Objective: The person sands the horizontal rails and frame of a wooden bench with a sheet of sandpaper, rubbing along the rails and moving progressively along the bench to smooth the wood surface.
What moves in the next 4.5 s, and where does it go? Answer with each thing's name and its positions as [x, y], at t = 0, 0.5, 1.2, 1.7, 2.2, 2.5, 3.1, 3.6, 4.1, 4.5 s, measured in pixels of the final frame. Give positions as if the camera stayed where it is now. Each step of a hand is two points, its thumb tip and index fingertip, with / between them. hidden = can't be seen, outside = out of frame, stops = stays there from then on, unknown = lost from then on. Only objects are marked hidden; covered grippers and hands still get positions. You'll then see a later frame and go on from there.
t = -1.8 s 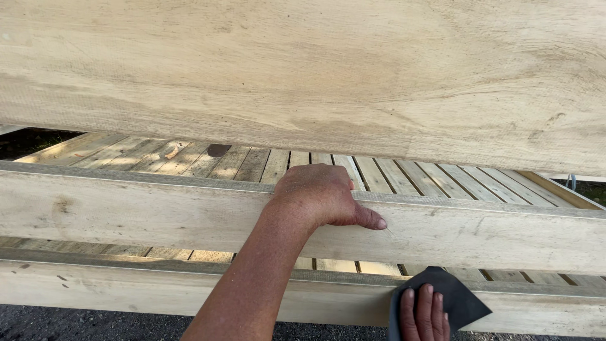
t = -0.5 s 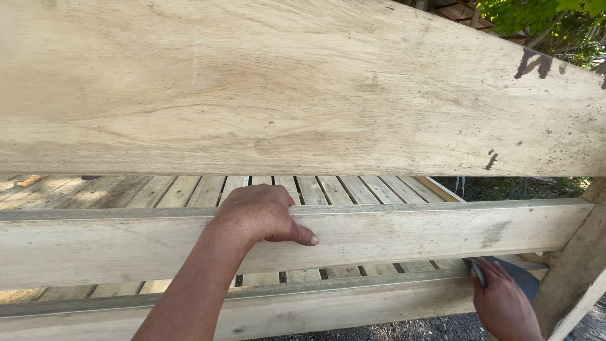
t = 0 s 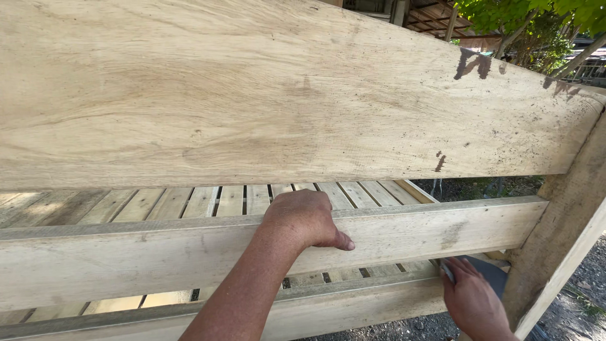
dark gray folded sandpaper sheet: [480, 276] [425, 273] [468, 269] [473, 264] [446, 268] [448, 276] [438, 271] [470, 267] [478, 266] [324, 295]
left hand: [354, 253]/[321, 227] [367, 255]/[339, 224] [371, 256]/[343, 226] [372, 257]/[343, 228] [373, 257]/[345, 225] [373, 256]/[346, 223] [373, 257]/[348, 222] stops
right hand: [441, 267]/[444, 255] [397, 282]/[396, 266] [445, 272]/[450, 255] [454, 266]/[463, 258] [431, 269]/[437, 265] [430, 283]/[430, 266] [437, 280]/[427, 267] [462, 269]/[459, 262] [470, 265]/[472, 255] [316, 312]/[308, 285]

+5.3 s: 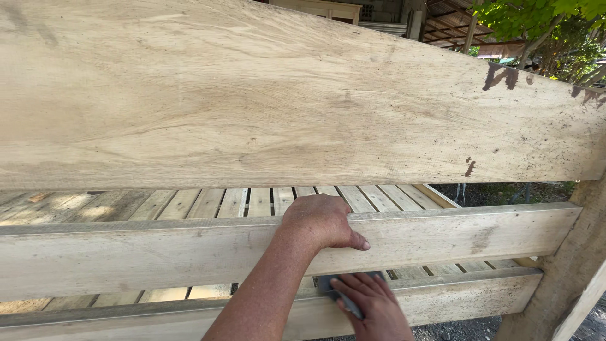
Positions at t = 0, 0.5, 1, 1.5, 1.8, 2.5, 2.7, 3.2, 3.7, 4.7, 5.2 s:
dark gray folded sandpaper sheet: [347, 287] [326, 292] [436, 278] [461, 277] [354, 294] [419, 294] [487, 319] [488, 313] [494, 295] [490, 312] [491, 308]
left hand: [368, 254]/[342, 223] [368, 256]/[344, 223] [365, 254]/[350, 214] [367, 253]/[349, 216] [366, 255]/[348, 218] [365, 257]/[347, 221] [366, 255]/[348, 220] [369, 258]/[347, 228] [376, 259]/[359, 232] stops
right hand: [341, 304]/[335, 278] [310, 310]/[306, 287] [416, 279]/[420, 271] [439, 279]/[442, 266] [340, 319]/[339, 290] [393, 307]/[410, 291] [467, 309]/[482, 305] [474, 299]/[496, 298] [477, 286]/[495, 279] [507, 296]/[499, 295] [508, 291]/[505, 290]

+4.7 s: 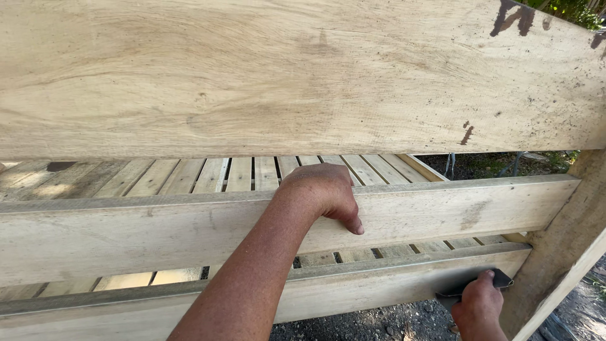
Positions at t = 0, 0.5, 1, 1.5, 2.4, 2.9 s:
dark gray folded sandpaper sheet: [473, 285] [474, 281] [497, 268] [495, 264] [501, 260] [494, 272]
right hand: [492, 270]/[483, 269] [492, 265]/[489, 264] [492, 257]/[502, 256] [497, 257]/[491, 257] [513, 240]/[508, 236] [501, 258]/[498, 254]

